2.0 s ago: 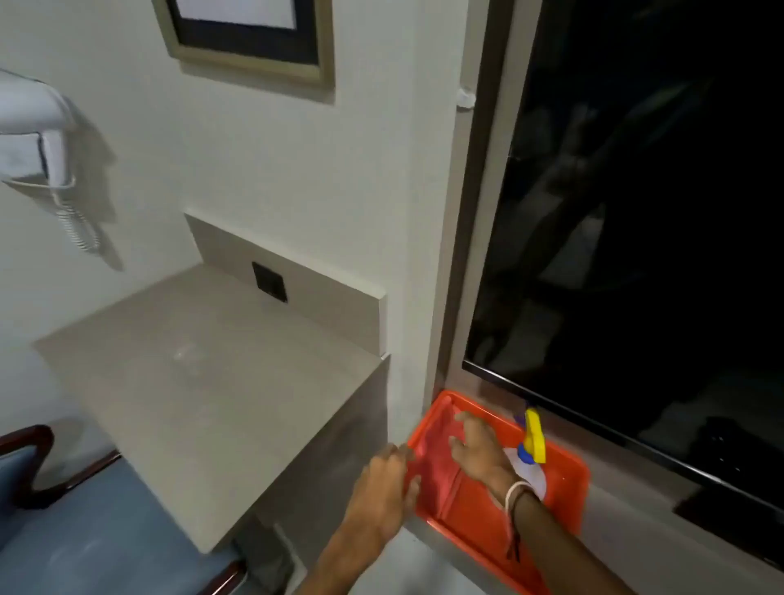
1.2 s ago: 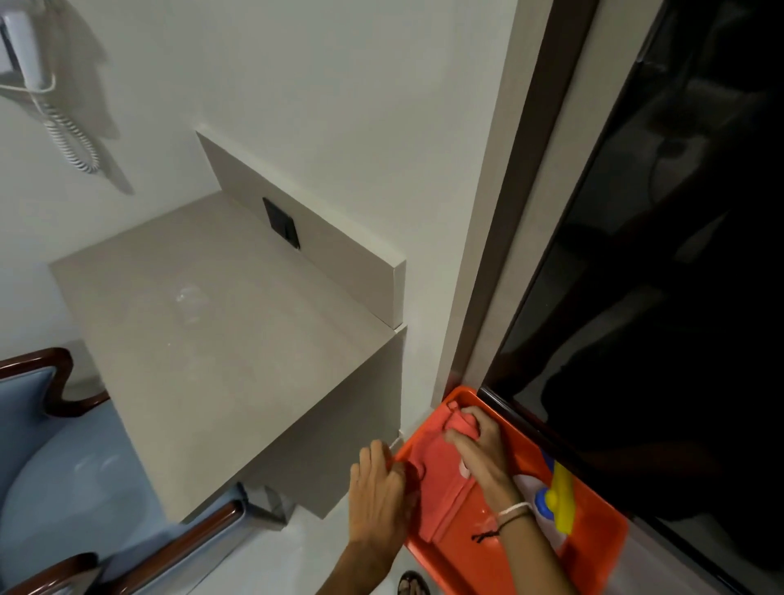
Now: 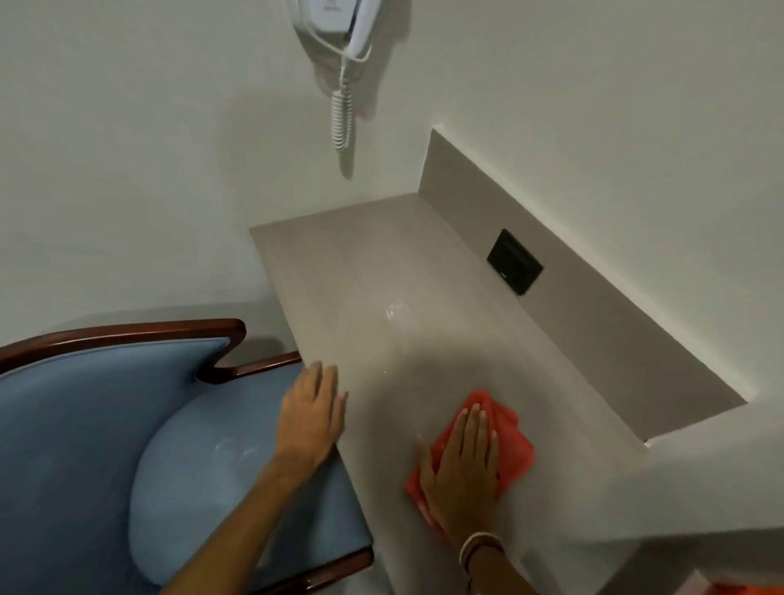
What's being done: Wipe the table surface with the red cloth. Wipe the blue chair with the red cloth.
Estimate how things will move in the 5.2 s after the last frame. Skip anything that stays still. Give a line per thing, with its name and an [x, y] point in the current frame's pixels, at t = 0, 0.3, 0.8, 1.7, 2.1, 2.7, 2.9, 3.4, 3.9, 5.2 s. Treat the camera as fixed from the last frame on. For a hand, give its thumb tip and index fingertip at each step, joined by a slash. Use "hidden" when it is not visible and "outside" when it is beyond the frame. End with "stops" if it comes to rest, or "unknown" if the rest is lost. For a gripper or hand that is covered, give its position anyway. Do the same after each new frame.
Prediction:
red cloth: [473, 460] [440, 390] [375, 255] [426, 394] [361, 263] [397, 428] [431, 410] [333, 319] [224, 471] [228, 491]
left hand: [345, 387]/[329, 379] [331, 320]/[320, 308] [317, 303]/[309, 281] [305, 305]/[294, 285] [302, 305]/[294, 285] [302, 303]/[285, 286] [302, 302]/[283, 285] [211, 368]/[191, 347] [166, 468]/[154, 449] [172, 473]/[166, 450]
right hand: [425, 443]/[467, 422] [400, 384]/[443, 362] [347, 257]/[366, 234] [410, 400]/[441, 368] [347, 267]/[353, 241] [388, 460]/[380, 404] [423, 427]/[430, 388] [316, 330]/[316, 294] [253, 479]/[242, 459] [213, 509]/[221, 474]

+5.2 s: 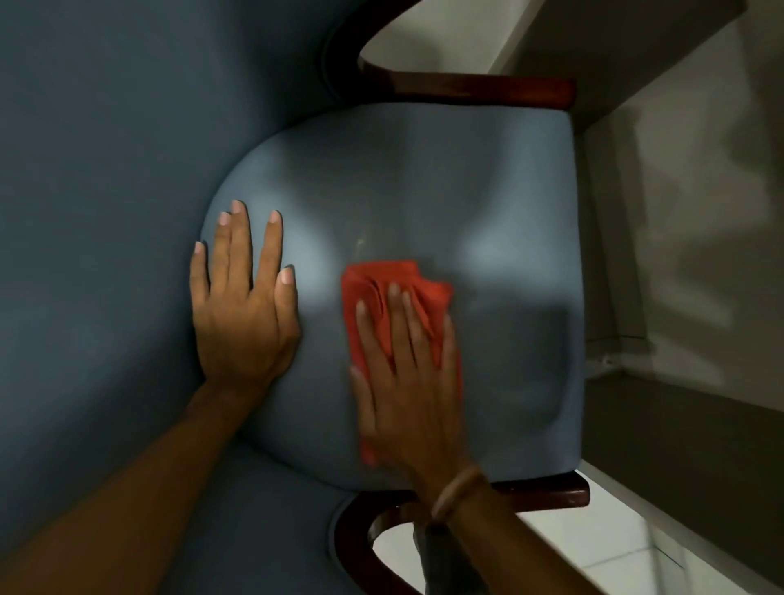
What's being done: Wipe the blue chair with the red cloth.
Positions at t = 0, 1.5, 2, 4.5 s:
red cloth: [398, 350] [353, 243] [305, 180] outside
left hand: [274, 268]/[260, 216] [407, 246]/[382, 192] [300, 215]/[293, 143] unknown
right hand: [354, 361]/[369, 299] [438, 195]/[452, 140] [440, 189]/[453, 137] outside/[75, 90]

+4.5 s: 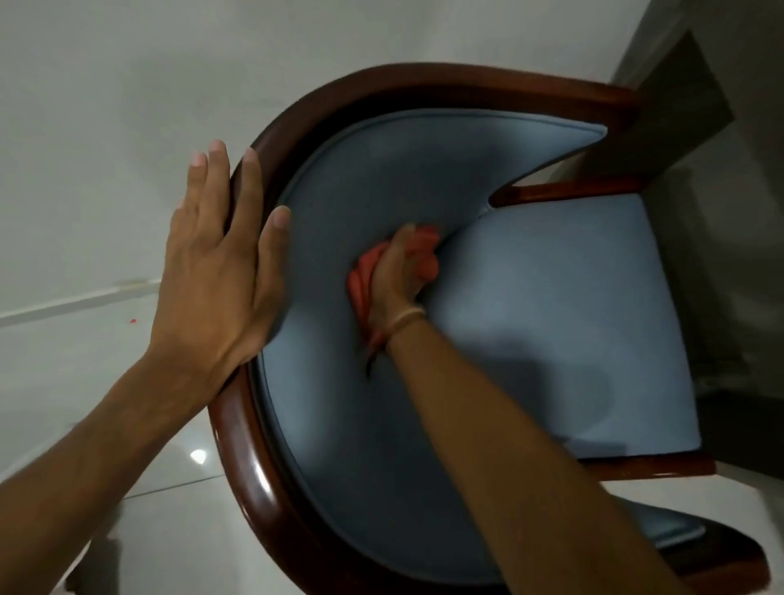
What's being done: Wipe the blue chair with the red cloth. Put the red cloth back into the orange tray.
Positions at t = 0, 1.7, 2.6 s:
red cloth: [386, 280] hidden outside

